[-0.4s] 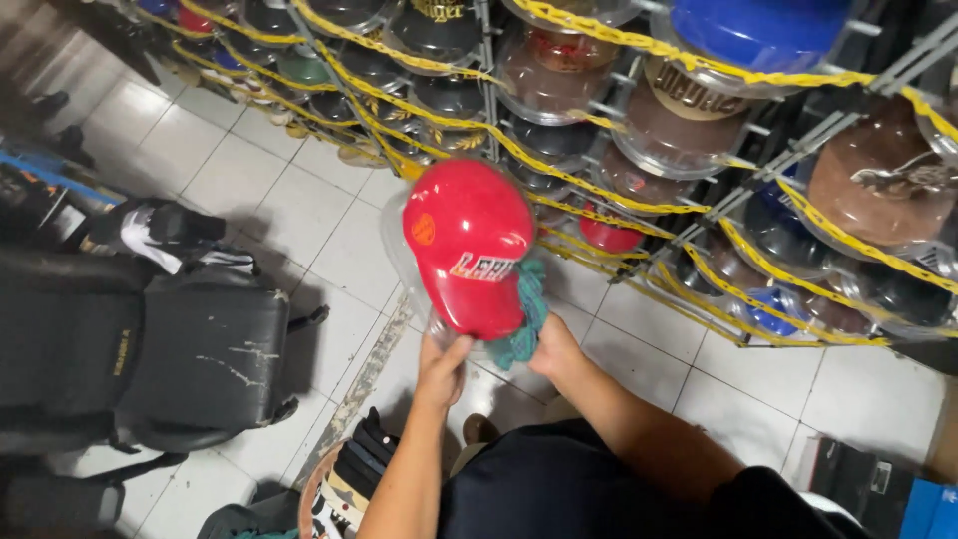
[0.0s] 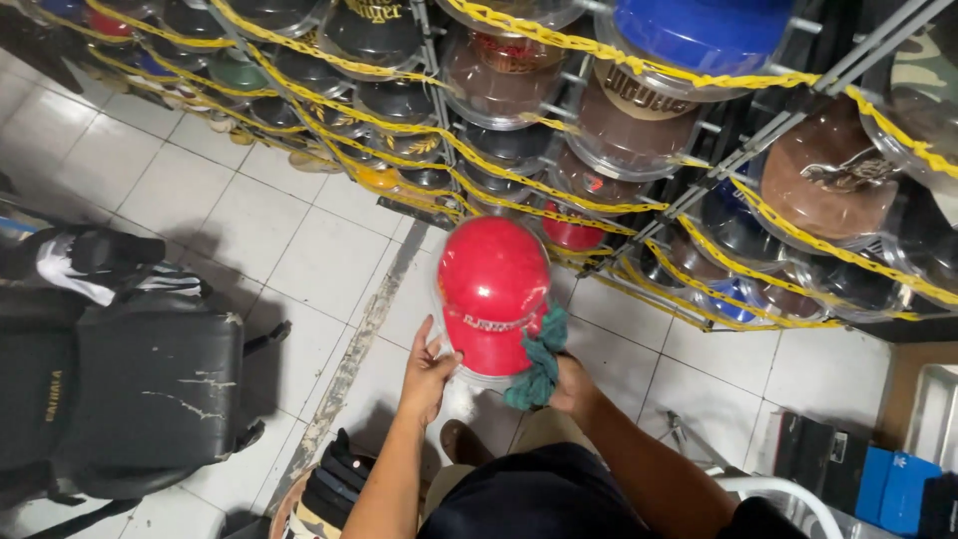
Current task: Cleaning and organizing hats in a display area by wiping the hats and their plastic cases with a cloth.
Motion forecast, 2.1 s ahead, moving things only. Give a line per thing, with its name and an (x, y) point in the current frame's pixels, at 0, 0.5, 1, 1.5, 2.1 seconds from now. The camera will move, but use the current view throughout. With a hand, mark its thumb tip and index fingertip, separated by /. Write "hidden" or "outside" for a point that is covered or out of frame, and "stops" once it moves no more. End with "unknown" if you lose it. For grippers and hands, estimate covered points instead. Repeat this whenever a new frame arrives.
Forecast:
red cap in clear plastic case: (493, 296) (561, 257) (575, 220) (568, 214) (579, 213)
teal cleaning cloth: (539, 364) (583, 306) (597, 246) (597, 231) (516, 242)
left hand: (461, 354)/(429, 320) (488, 448)/(471, 428) (470, 460)/(459, 457) (464, 460)/(467, 468) (478, 465)/(472, 464)
right hand: (531, 332)/(517, 341) (577, 300)/(584, 286) (569, 248)/(583, 229) (569, 229)/(592, 208) (523, 239)/(537, 210)

